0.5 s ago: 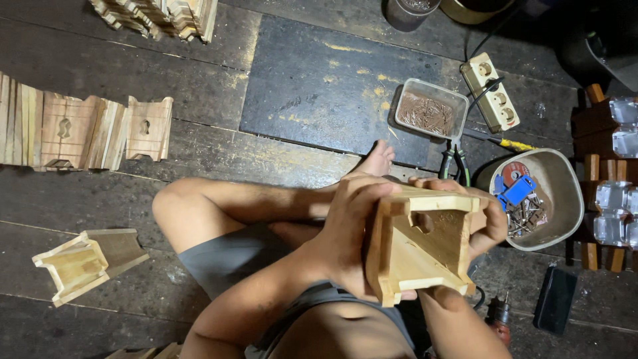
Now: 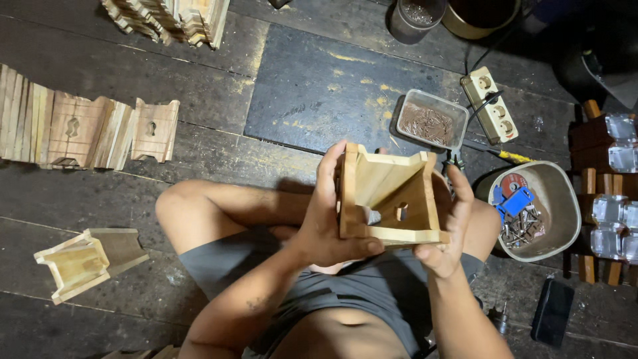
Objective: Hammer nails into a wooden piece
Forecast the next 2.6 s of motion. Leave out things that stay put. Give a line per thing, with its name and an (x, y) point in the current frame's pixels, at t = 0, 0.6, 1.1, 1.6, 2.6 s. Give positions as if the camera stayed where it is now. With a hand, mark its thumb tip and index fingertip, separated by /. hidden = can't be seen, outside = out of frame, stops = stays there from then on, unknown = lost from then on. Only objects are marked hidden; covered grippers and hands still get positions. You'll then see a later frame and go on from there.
assembled hollow wooden box: (391, 197) (363, 201) (45, 191) outside (69, 292)
left hand: (378, 253)/(345, 144) (355, 234)/(327, 141) (74, 212)/outside outside (90, 303)/(61, 286)
right hand: (427, 257)/(454, 171) (395, 234)/(422, 177) (368, 191)/(375, 165) (366, 194)/(371, 176) (357, 192)/(361, 175)

